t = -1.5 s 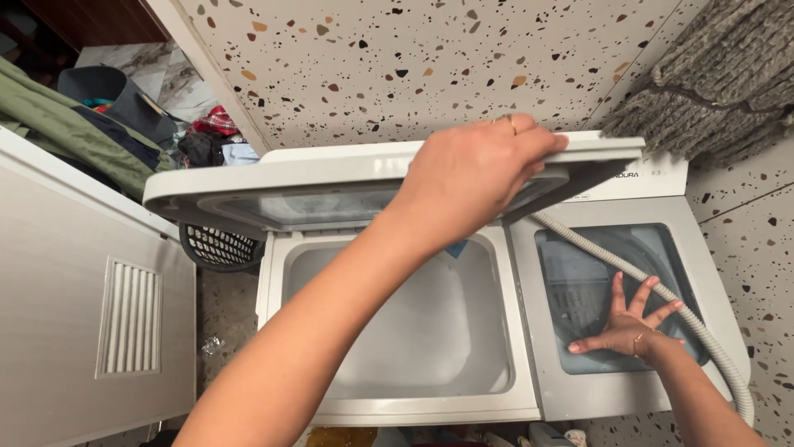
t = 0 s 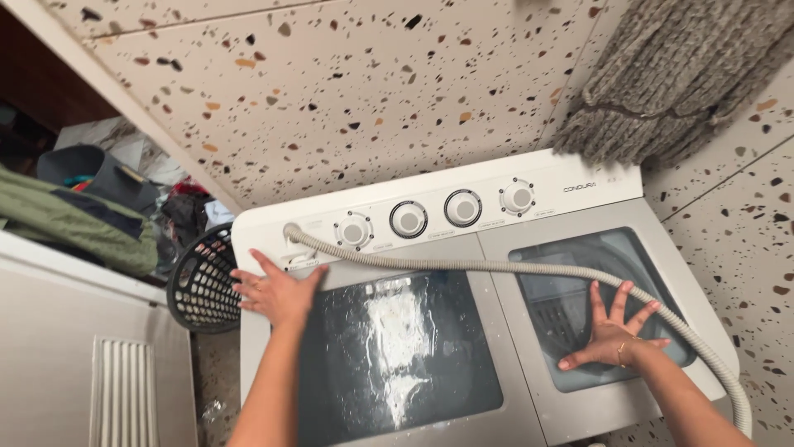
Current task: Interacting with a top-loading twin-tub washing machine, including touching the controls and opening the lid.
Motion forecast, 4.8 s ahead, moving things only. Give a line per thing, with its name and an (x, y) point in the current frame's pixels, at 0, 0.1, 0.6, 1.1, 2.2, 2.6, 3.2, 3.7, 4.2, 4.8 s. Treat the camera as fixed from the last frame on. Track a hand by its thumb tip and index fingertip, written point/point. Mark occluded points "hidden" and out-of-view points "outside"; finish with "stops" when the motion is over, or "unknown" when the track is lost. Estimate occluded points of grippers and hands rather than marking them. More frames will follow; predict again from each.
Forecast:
left hand: (327, 269)/(255, 250) (323, 258)/(246, 244) (307, 244)/(244, 228) (269, 276)/(230, 250) outside/(515, 402) (451, 380)/(440, 339) (320, 268)/(280, 263) (313, 263)/(302, 255) (326, 268)/(316, 263) (549, 338)/(535, 277)

